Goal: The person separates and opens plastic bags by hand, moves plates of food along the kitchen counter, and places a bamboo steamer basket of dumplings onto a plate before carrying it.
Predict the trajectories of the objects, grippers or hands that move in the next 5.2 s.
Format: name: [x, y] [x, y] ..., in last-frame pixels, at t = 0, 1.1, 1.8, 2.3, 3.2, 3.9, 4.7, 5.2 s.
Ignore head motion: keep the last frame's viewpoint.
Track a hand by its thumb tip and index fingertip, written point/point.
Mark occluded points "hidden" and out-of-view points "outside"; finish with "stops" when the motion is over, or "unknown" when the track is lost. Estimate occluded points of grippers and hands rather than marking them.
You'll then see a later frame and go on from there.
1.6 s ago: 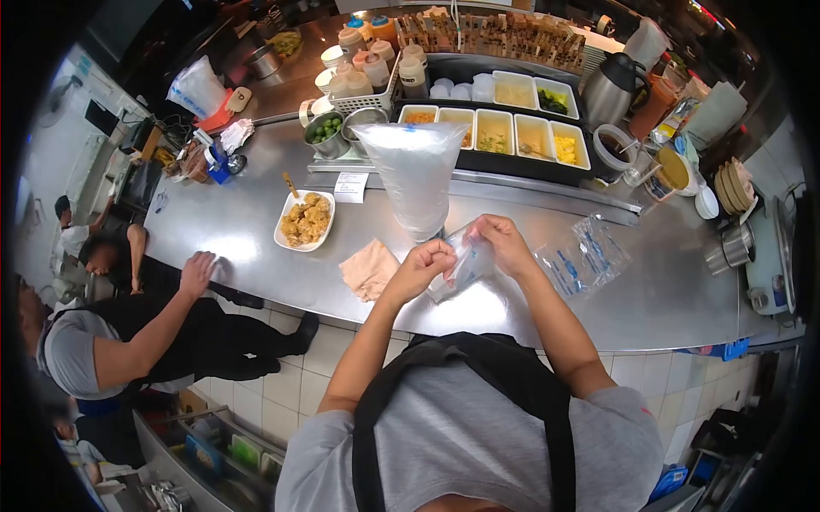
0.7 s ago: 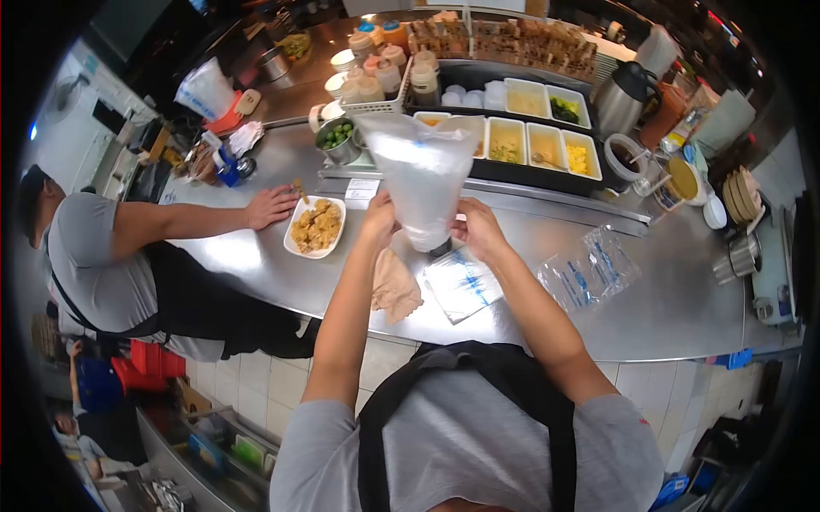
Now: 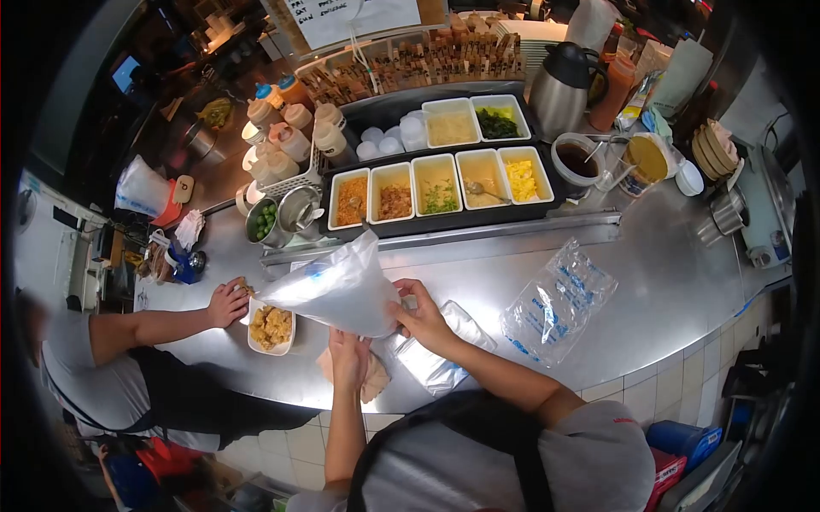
clear plastic bag with blue print: hidden [416, 361] [334, 355] [345, 256] [333, 254] stops
clear plastic bag with blue print: hidden hidden hidden hidden hidden [408, 340] [393, 352] [400, 382]
cone-shaped bunch of nested plastic bags: [340, 292] [313, 296] stops
flat stack of folded plastic bags: [445, 348] [445, 348] [445, 348] [445, 348] [426, 364] [378, 403] stops
left hand: [355, 324]/[352, 311] [401, 360]/[397, 363] [258, 296]/[267, 294] [335, 284]/[341, 285] [424, 351]/[409, 338] [384, 333]/[386, 331] [366, 338]/[378, 352] [355, 346]/[366, 354]
right hand: [389, 305]/[396, 286] [424, 343]/[434, 342] [349, 290]/[355, 295] [383, 275]/[379, 284] [441, 339]/[443, 326] [428, 312]/[426, 313] [418, 283]/[419, 300] [414, 285]/[418, 304]

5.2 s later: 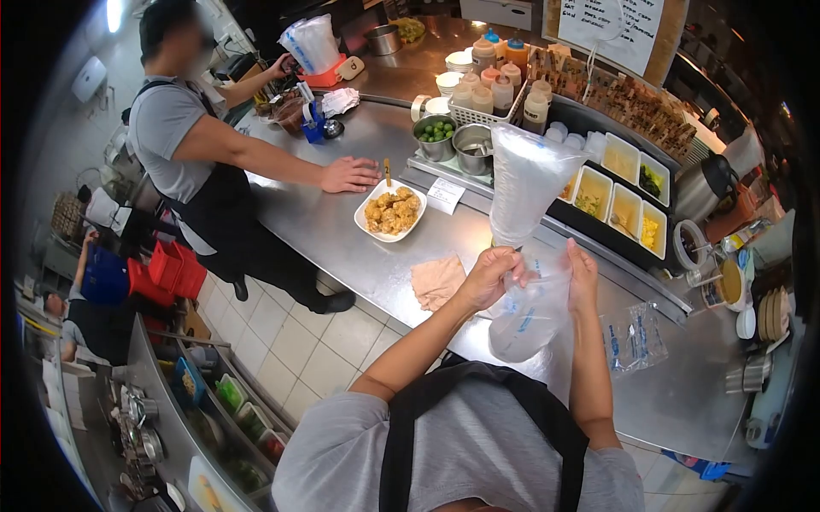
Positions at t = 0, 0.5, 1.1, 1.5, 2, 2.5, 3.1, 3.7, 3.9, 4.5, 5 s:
clear plastic bag with blue print: [528, 307] [528, 260] [521, 176] [520, 187] [519, 182] [519, 182] [519, 182] hidden hidden hidden hidden
clear plastic bag with blue print: hidden hidden hidden hidden [530, 302] [534, 286] [539, 293] [499, 154] [512, 172] [515, 194] [516, 188]
left hand: [514, 255]/[516, 268] [514, 178]/[516, 178] [488, 193]/[487, 197] [497, 221]/[485, 212] [520, 292]/[520, 285] [527, 272]/[524, 271] [535, 278]/[535, 275] [492, 152]/[497, 157] [490, 184]/[493, 187] [487, 219]/[479, 213] [525, 291]/[526, 277]
right hand: [571, 243]/[562, 261] [563, 223]/[561, 231] [545, 212]/[538, 216] [517, 265]/[528, 257] [550, 296]/[555, 290] [555, 275]/[550, 271] [583, 235]/[575, 255] [547, 160]/[543, 172] [532, 201]/[526, 209] [542, 223]/[538, 223] [554, 287]/[557, 280]

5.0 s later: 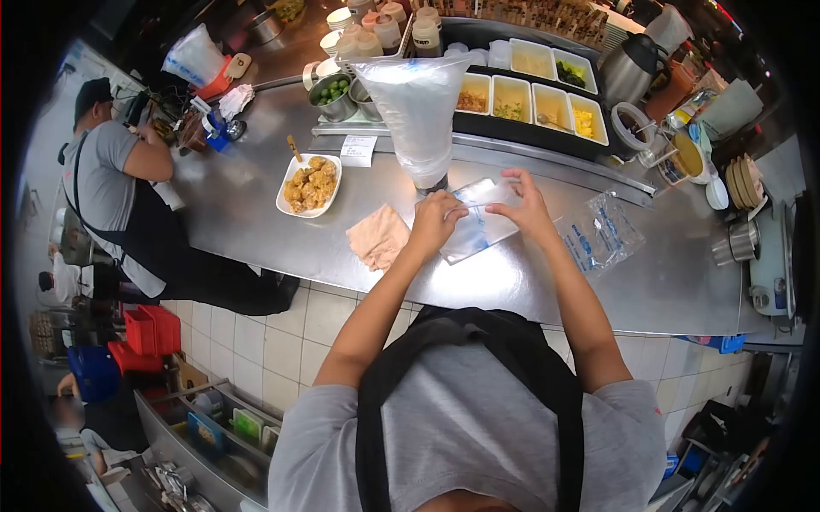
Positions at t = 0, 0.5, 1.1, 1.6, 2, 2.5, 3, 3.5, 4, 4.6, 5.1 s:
clear plastic bag with blue print: [477, 218] [471, 201] [412, 129] [418, 114] [426, 118] [427, 114] [427, 114] [427, 114] hidden hidden hidden
clear plastic bag with blue print: hidden hidden hidden hidden hidden hidden [470, 232] [464, 207] [440, 200] [423, 126] [461, 251]
flat stack of folded plastic bags: [477, 230] [477, 230] [477, 230] [477, 230] [477, 230] [454, 241] [465, 219] stops
left hand: [465, 215]/[461, 200] [467, 190]/[462, 198] [357, 57]/[365, 59] [401, 130]/[400, 138] [396, 137]/[402, 154] [437, 209]/[427, 204] [461, 221]/[453, 212] [452, 182]/[452, 189] [401, 128]/[403, 132] [398, 130]/[396, 126] [394, 150]/[389, 157]
right hand: [493, 201]/[494, 193] [481, 172]/[483, 191] [442, 57]/[439, 62] [447, 130]/[443, 141] [456, 132]/[452, 147] [481, 218]/[484, 202] [482, 212]/[482, 208] [488, 167]/[490, 190] [472, 124]/[473, 133] [447, 124]/[445, 133] [455, 131]/[454, 143]

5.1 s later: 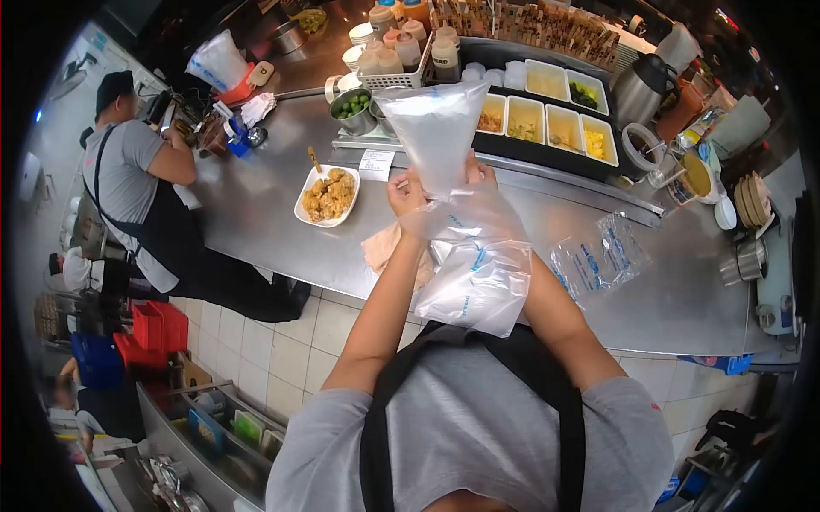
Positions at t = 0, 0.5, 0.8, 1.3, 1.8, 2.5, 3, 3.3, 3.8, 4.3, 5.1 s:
clear plastic bag with blue print: [471, 266] [467, 288] [470, 276] [472, 248] [459, 223] [439, 139] [445, 136] [507, 134] hidden hidden hidden
cone-shaped bunch of nested plastic bags: [436, 134] [436, 134] [436, 134] [436, 134] [436, 134] [440, 144] [446, 138] [508, 136] [516, 160] stops
left hand: [411, 167]/[406, 173] [460, 275]/[456, 251] [456, 248]/[453, 237] [461, 220]/[462, 231] [395, 157]/[401, 159] [425, 181]/[414, 179] [452, 170]/[427, 143] [508, 175]/[489, 142] [320, 384]/[305, 380] [517, 432]/[515, 438] outside
right hand: [470, 151]/[469, 162] [471, 278]/[472, 253] [489, 243]/[486, 240] [485, 193]/[483, 210] [477, 168]/[477, 171] [476, 154]/[468, 163] [458, 190]/[475, 159] [497, 193]/[522, 166] [390, 335]/[386, 316] [418, 369]/[417, 365] [357, 421]/[360, 415]

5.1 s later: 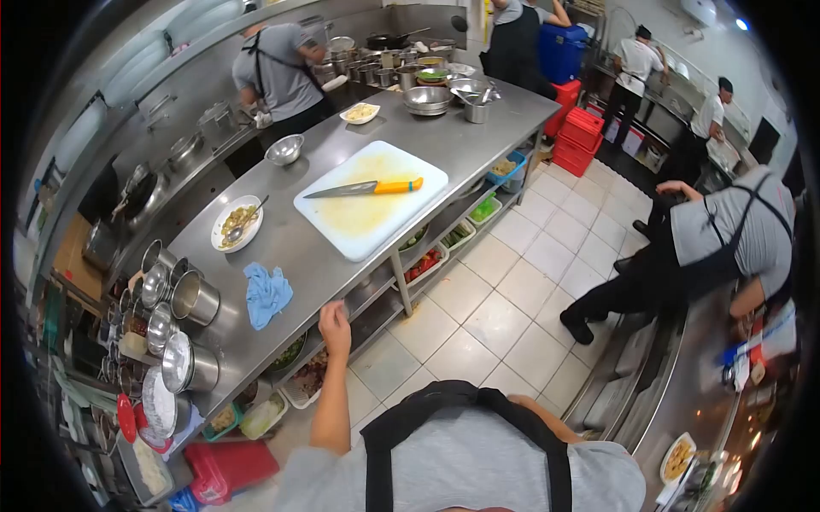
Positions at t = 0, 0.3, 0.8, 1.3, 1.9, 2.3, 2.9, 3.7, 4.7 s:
white square dish of fried pieces: [678, 458] [678, 458] [678, 458] [678, 458] [678, 458] [678, 458] [678, 458] [679, 455] [738, 427]
white square dish of scrambled egg stir-fry: [360, 114] [360, 114] [360, 114] [362, 113] [422, 123] [558, 255] [664, 435] [714, 389] [750, 397]
left hand: [338, 314]/[342, 308] [319, 265]/[315, 256] [324, 270]/[322, 270] [324, 267]/[324, 268] [369, 179]/[374, 179] [532, 215]/[553, 234] [685, 380]/[679, 371] [705, 372]/[704, 378] [741, 391]/[742, 387]
right hand: [497, 397]/[498, 399] [496, 259]/[492, 265] [381, 108]/[383, 115] [378, 114]/[376, 120] [453, 134]/[447, 140] [567, 296]/[562, 291] [641, 465]/[644, 457] [662, 466]/[657, 466] [729, 437]/[727, 439]

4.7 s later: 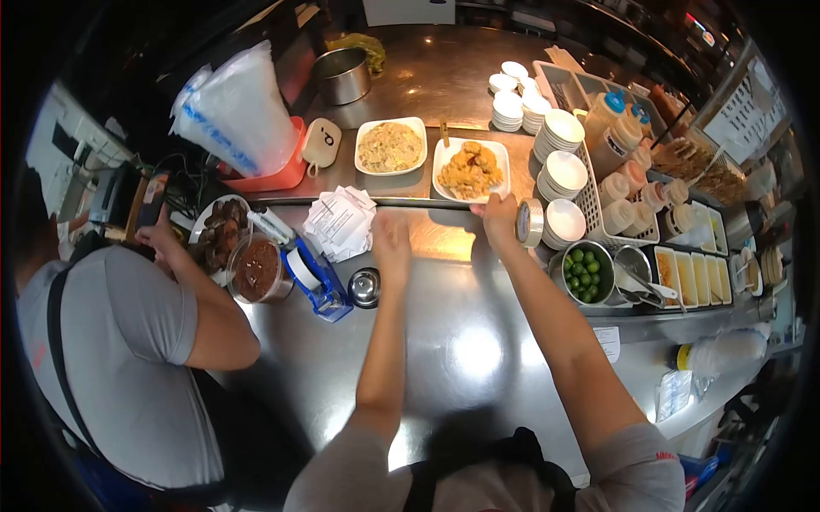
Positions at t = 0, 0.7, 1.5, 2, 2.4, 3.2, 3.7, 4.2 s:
white square dish of fried pieces: [470, 172] [480, 157] [480, 157] [480, 157] [480, 157] [480, 157] [480, 157] hidden
left hand: [402, 219]/[389, 210] [545, 356]/[547, 332] [596, 371]/[602, 346] [586, 372]/[594, 349] [587, 372]/[597, 347] [513, 454]/[514, 451] [595, 446]/[589, 444] [716, 397]/[714, 397]
right hand: [494, 195]/[493, 192] [603, 387]/[607, 381] [611, 382]/[615, 364] [593, 469]/[602, 461] outside [616, 506]/[612, 509] [655, 477]/[653, 476] [630, 511]/[627, 511]

